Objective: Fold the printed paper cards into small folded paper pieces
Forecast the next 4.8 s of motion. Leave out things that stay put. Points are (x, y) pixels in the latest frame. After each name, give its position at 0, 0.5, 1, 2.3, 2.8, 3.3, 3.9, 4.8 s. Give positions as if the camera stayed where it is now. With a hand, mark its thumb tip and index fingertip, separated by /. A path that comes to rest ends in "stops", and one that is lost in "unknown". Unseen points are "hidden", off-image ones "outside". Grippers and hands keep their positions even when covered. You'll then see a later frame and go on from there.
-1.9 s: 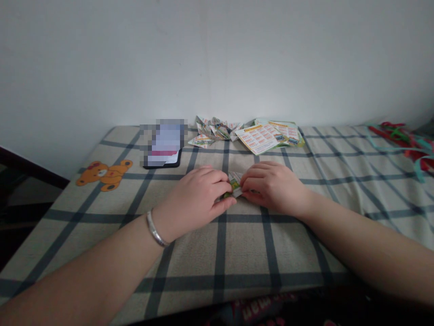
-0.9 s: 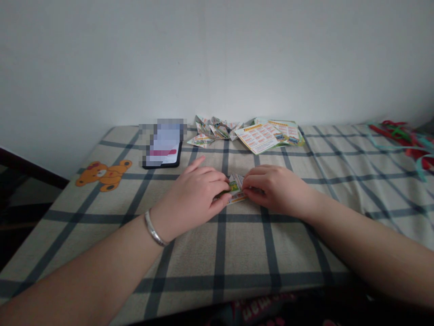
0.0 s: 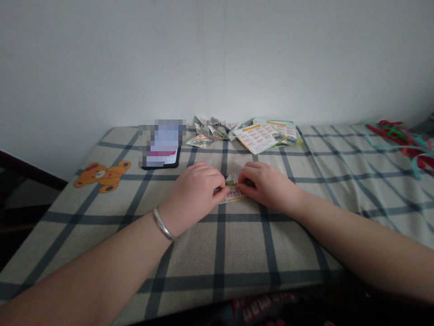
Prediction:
left hand: (229, 189)/(221, 194) (228, 188)/(223, 189) (227, 189)/(230, 187) (225, 200)/(228, 197) (222, 200)/(227, 198) (210, 200)/(224, 196) (212, 194)/(221, 195) (210, 193)/(218, 199)
right hand: (238, 186)/(241, 187) (238, 185)/(241, 187) (238, 185)/(241, 187) (243, 194)/(236, 196) (247, 193)/(242, 196) (258, 188)/(250, 195) (266, 185)/(252, 195) (271, 184)/(260, 193)

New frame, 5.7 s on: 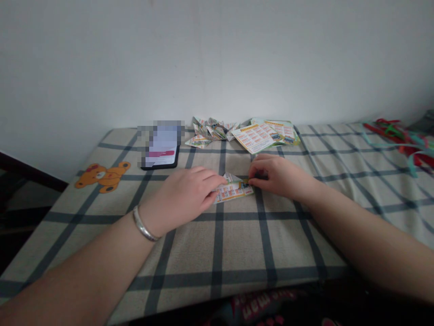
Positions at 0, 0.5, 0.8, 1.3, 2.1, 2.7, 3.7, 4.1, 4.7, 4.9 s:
left hand: (216, 192)/(224, 185) (219, 188)/(229, 161) (221, 185)/(224, 156) (219, 183)/(227, 169) (220, 183)/(225, 184) (223, 182)/(223, 185) (225, 186)/(228, 189) (225, 188)/(230, 195) (221, 189)/(229, 197) (220, 191)/(229, 197)
right hand: (250, 181)/(251, 182) (247, 180)/(246, 180) (247, 178)/(245, 177) (246, 180)/(242, 178) (245, 183)/(244, 184) (242, 186)/(240, 184) (241, 192)/(235, 191) (242, 187)/(235, 186) (240, 196)/(237, 195) (240, 196)/(240, 194)

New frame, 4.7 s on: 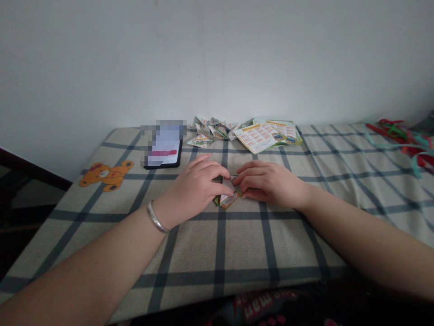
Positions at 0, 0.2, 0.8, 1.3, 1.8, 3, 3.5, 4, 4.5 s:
small folded printed paper card: (230, 192) (231, 190) (233, 185) (232, 185) (231, 184) stops
left hand: (224, 188)/(232, 196) (223, 190)/(232, 196) (230, 198)/(230, 195) (230, 192)/(226, 193) (228, 189)/(228, 185) (224, 194)/(230, 193) (215, 192)/(220, 194) (207, 190)/(212, 199) (211, 187)/(222, 192)
right hand: (243, 195)/(240, 195) (243, 195)/(242, 193) (240, 193)/(242, 191) (237, 186)/(239, 186) (235, 184)/(239, 185) stops

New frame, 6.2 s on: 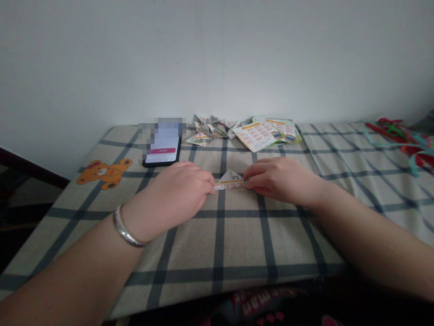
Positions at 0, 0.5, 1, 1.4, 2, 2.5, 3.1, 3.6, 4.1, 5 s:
left hand: (206, 191)/(215, 196) (204, 191)/(212, 195) (218, 191)/(215, 191) (220, 188)/(219, 183) (223, 187)/(228, 163) (223, 186)/(231, 160) (226, 187)/(225, 187) (227, 183)/(222, 185) (228, 180)/(224, 186) (227, 180)/(222, 186)
right hand: (254, 187)/(249, 192) (261, 184)/(256, 192) (254, 191)/(258, 187) (248, 184)/(245, 178) (241, 185)/(241, 184) (241, 183)/(240, 181) (240, 184)/(239, 184) (238, 181)/(239, 180) (242, 179)/(241, 177) (240, 177)/(236, 175)

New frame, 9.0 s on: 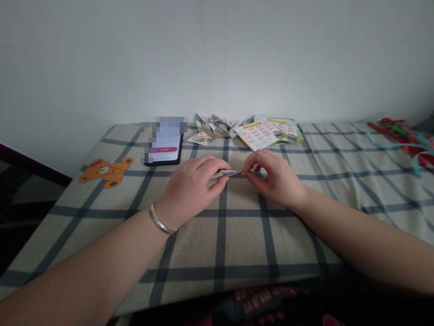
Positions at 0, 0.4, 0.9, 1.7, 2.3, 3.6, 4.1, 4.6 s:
small folded printed paper card: (232, 174) (232, 175) (231, 174) (234, 176) (236, 175) (238, 186) stops
left hand: (224, 176)/(226, 173) (225, 178)/(224, 180) (225, 177)/(217, 181) (228, 180)/(224, 183) (225, 178)/(225, 181) (232, 189)/(240, 177) (232, 190)/(235, 185) (232, 182)/(229, 183)
right hand: (247, 174)/(246, 174) (242, 176)/(240, 176) (244, 176)/(245, 178) (240, 179)/(245, 181) (243, 177)/(240, 177) (237, 183)/(235, 173) (235, 188)/(229, 161) (241, 174)/(235, 173)

